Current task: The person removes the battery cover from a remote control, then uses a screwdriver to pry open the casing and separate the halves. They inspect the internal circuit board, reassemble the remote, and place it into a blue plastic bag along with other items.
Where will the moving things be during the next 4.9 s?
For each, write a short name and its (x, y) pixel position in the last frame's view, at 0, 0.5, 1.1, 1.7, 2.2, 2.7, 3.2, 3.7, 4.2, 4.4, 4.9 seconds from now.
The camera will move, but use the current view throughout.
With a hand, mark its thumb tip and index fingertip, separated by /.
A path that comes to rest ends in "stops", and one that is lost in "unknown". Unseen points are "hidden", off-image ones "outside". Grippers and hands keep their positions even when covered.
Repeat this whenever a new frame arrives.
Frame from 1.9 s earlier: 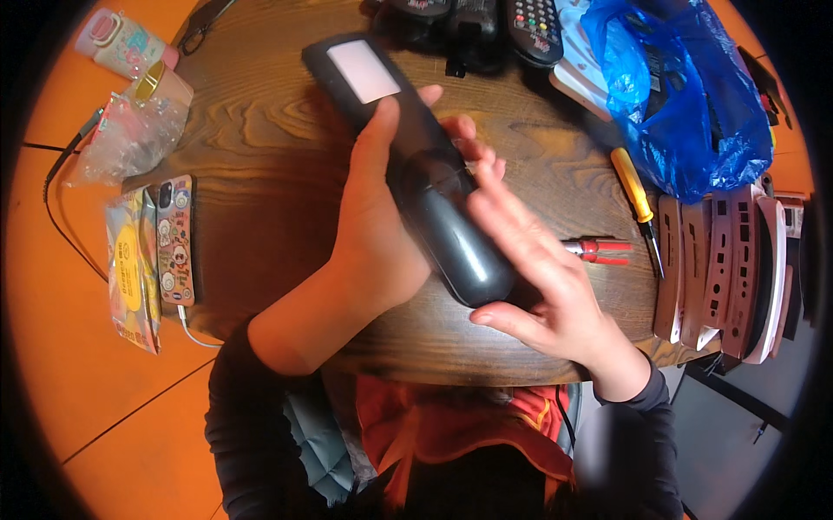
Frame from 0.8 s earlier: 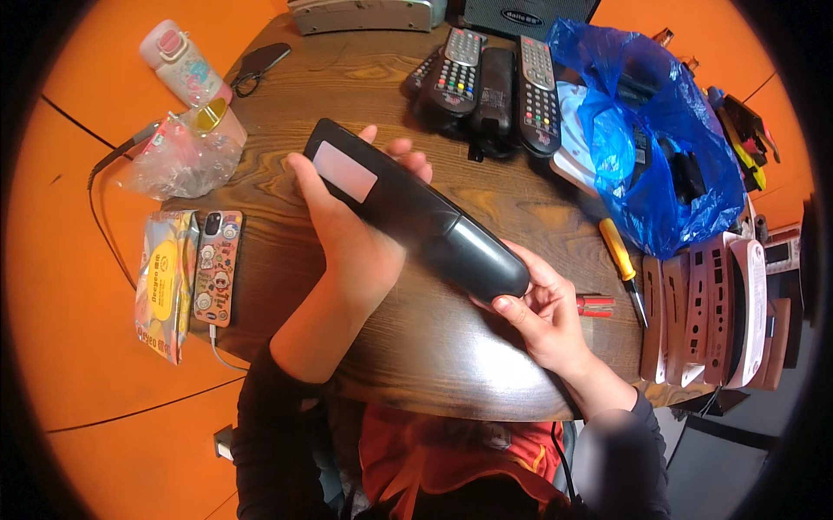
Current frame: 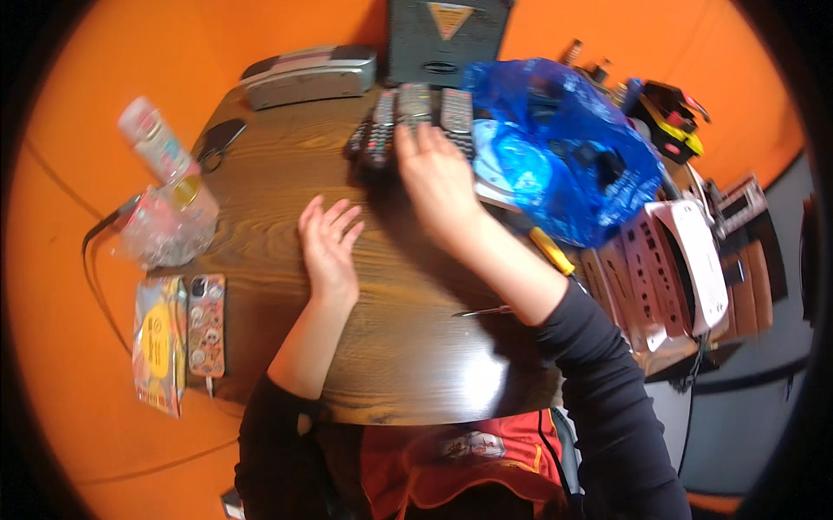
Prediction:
black remote control with white label: (414, 110) (408, 128) stops
blue plastic bag: (562, 149) (562, 149) (570, 128) (563, 138) (565, 150) (562, 155) (562, 154) (566, 159) stops
left hand: (311, 208)/(320, 196) (313, 212)/(324, 201) (315, 220)/(325, 209) (308, 229)/(321, 213) (311, 227)/(326, 210) (308, 227)/(325, 211) (309, 223)/(328, 210) (310, 224)/(328, 210) (316, 221)/(327, 209) (315, 217)/(327, 208) (340, 210)/(365, 203)
right hand: (413, 160)/(409, 126) (587, 253)/(576, 227) (579, 64)/(577, 50) (672, 229)/(649, 218) (602, 193)/(602, 194) (615, 199)/(610, 195) (616, 204)/(609, 200) (609, 208)/(603, 201) (606, 199)/(596, 196) (597, 159)/(584, 148) (661, 214)/(692, 194)

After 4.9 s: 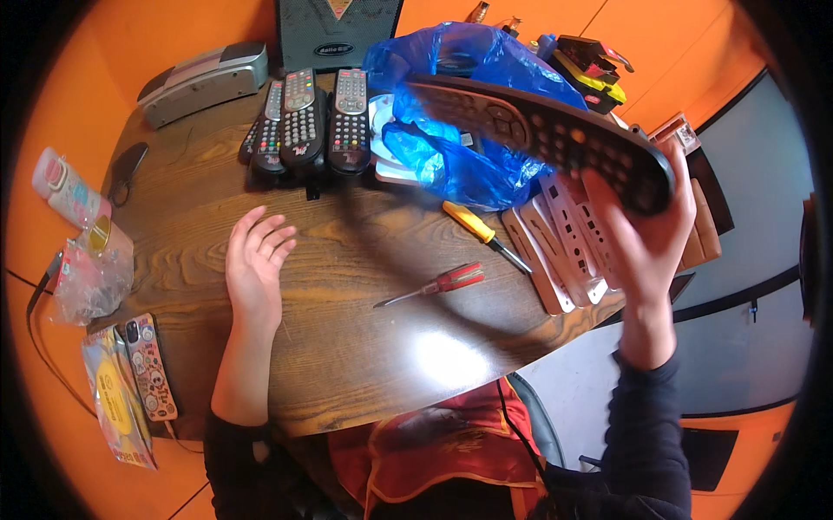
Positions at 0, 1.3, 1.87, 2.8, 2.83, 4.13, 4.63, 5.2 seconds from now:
black remote control body with green circuit board: (540, 134) (298, 290) (260, 279) (246, 237) (242, 238) (244, 244) (221, 247) (215, 251)
black battery cover: hidden (368, 271) (406, 235) (382, 228) stops
red-handled screwdriver: (433, 286) (433, 286) (433, 286) (433, 286) (433, 286) (416, 281) (382, 296) (353, 316)
left hand: (242, 221)/(267, 207) (386, 296)/(368, 229) (313, 259)/(309, 221) (209, 230)/(263, 205) (205, 231)/(259, 207) (272, 232)/(270, 230) (245, 224)/(264, 227) (205, 235)/(243, 242)
right hand: (583, 172)/(618, 146) (354, 289)/(375, 258) (383, 248)/(404, 232) (421, 231)/(427, 217) (438, 228)/(443, 216) (438, 293)/(414, 264) (406, 313)/(384, 285) (372, 336)/(351, 305)

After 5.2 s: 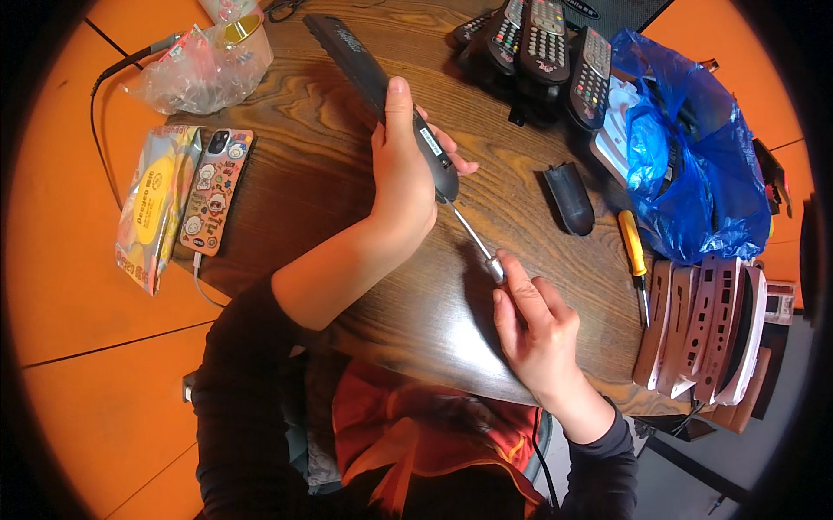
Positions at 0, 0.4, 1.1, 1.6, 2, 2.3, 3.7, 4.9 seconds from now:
black remote control body with green circuit board: (387, 104) (390, 105) (402, 77) (369, 112) (376, 102) (382, 102) (477, 151) (406, 106)
red-handled screwdriver: (493, 265) (495, 272) (538, 243) (509, 266) (506, 267) (492, 270) (566, 245) (532, 266)
left hand: (390, 79)/(422, 115) (398, 84)/(420, 121) (346, 41)/(418, 44) (358, 57)/(380, 84) (379, 55)/(396, 81) (387, 56)/(399, 87) (486, 121)/(508, 131) (437, 68)/(436, 88)
right hand: (496, 296)/(502, 253) (502, 298)/(499, 266) (544, 267)/(542, 234) (509, 292)/(516, 248) (510, 292)/(512, 249) (491, 297)/(496, 256) (516, 260)/(551, 245) (536, 291)/(541, 246)

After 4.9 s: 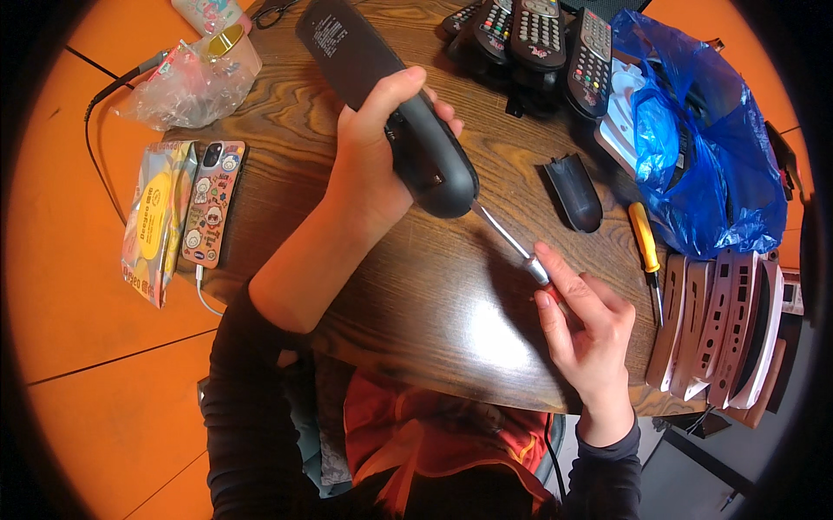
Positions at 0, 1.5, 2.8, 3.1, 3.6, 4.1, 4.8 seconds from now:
black remote control body with green circuit board: (388, 107) (388, 91) (408, 98) (417, 112) (420, 125) (445, 138) (525, 168)
remote front shell with grey rubber keypad: hidden hidden hidden (435, 114) (433, 126) (461, 139) hidden
red-handled screwdriver: (535, 268) (537, 264) (530, 262) (528, 270) (521, 231) (519, 233) (548, 265)
left hand: (416, 64)/(419, 84) (433, 78)/(431, 102) (409, 62)/(430, 101) (398, 56)/(434, 104) (410, 68)/(446, 103) (448, 85)/(469, 123) (538, 212)/(550, 135)
right hand: (540, 294)/(543, 247) (542, 294)/(546, 246) (533, 283)/(526, 239) (538, 294)/(519, 252) (547, 268)/(552, 220) (529, 271)/(542, 236) (616, 263)/(637, 195)

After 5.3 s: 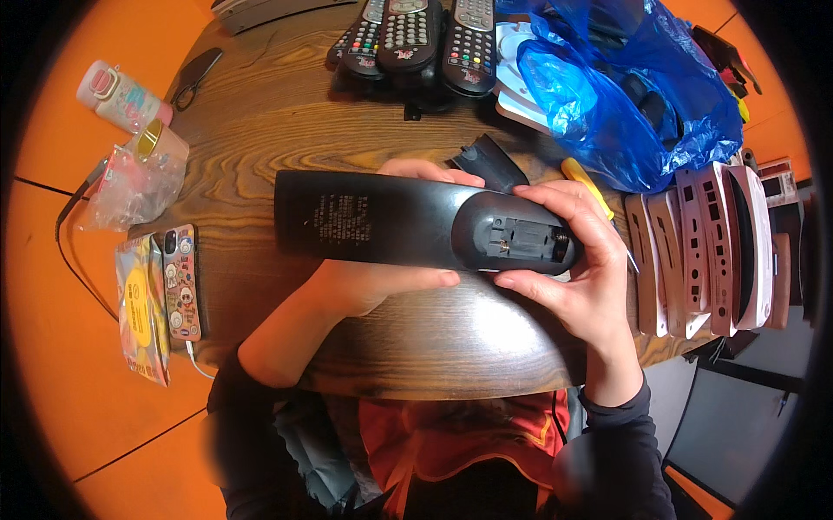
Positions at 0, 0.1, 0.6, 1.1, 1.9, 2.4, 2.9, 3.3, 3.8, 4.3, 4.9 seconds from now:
black remote control body with green circuit board: (423, 224) (422, 222) (418, 208) (441, 211) (459, 214) (457, 201) (455, 213) (520, 190) (492, 220) (475, 230) (428, 220)
remote front shell with grey rubber keypad: hidden hidden hidden hidden (441, 219) (434, 217) (430, 233) (428, 251) (382, 231) (384, 234) (365, 239)
left hand: (458, 283)/(454, 177) (457, 283)/(452, 178) (462, 274)/(461, 199) (478, 294)/(475, 219) (481, 283)/(485, 217) (477, 282)/(471, 197) (481, 299)/(482, 211) (436, 275)/(470, 210) (374, 176)/(404, 171) (408, 201)/(422, 185) (373, 180)/(393, 164)
right hand: (499, 282)/(523, 194) (500, 279)/(525, 194) (490, 293)/(512, 185) (478, 285)/(487, 209) (492, 308)/(487, 212) (484, 301)/(500, 215) (486, 315)/(502, 222) (569, 235)/(511, 206) (537, 216)/(469, 224) (485, 256)/(464, 246) (550, 214)/(482, 214)

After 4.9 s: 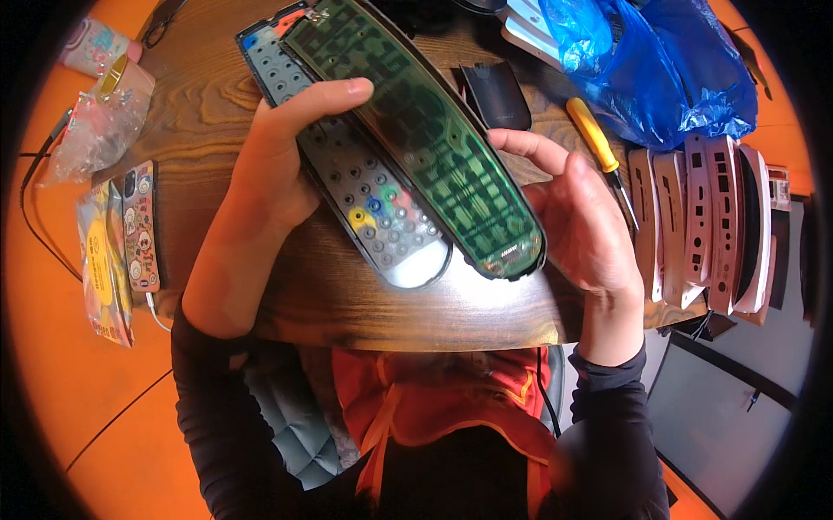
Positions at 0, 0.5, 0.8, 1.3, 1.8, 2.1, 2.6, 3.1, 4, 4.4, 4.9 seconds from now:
black remote control body with green circuit board: (419, 136) (419, 142) (440, 169) (549, 158) (526, 156) (499, 177) (469, 180) (459, 178) (457, 179) (458, 177) (500, 158)
remote front shell with grey rubber keypad: (341, 159) (351, 148) (363, 163) (362, 164) (388, 160) (376, 155) (398, 177) (402, 181) (405, 182) (403, 181) (392, 177)
left hand: (355, 87)/(380, 75) (397, 111)/(398, 82) (423, 140)/(422, 103) (292, 53)/(415, 60) (329, 50)/(422, 73) (317, 57)/(418, 80) (373, 87)/(422, 108) (398, 100)/(432, 122) (402, 102)/(426, 119) (399, 98)/(423, 118) (371, 86)/(415, 119)
right hand: (568, 142)/(482, 138) (475, 211)/(485, 119) (456, 219)/(475, 128) (598, 143)/(545, 103) (585, 129)/(529, 82) (567, 162)/(502, 92) (512, 182)/(484, 111) (491, 191)/(477, 115) (488, 201)/(480, 117) (492, 195)/(485, 112) (511, 162)/(479, 147)

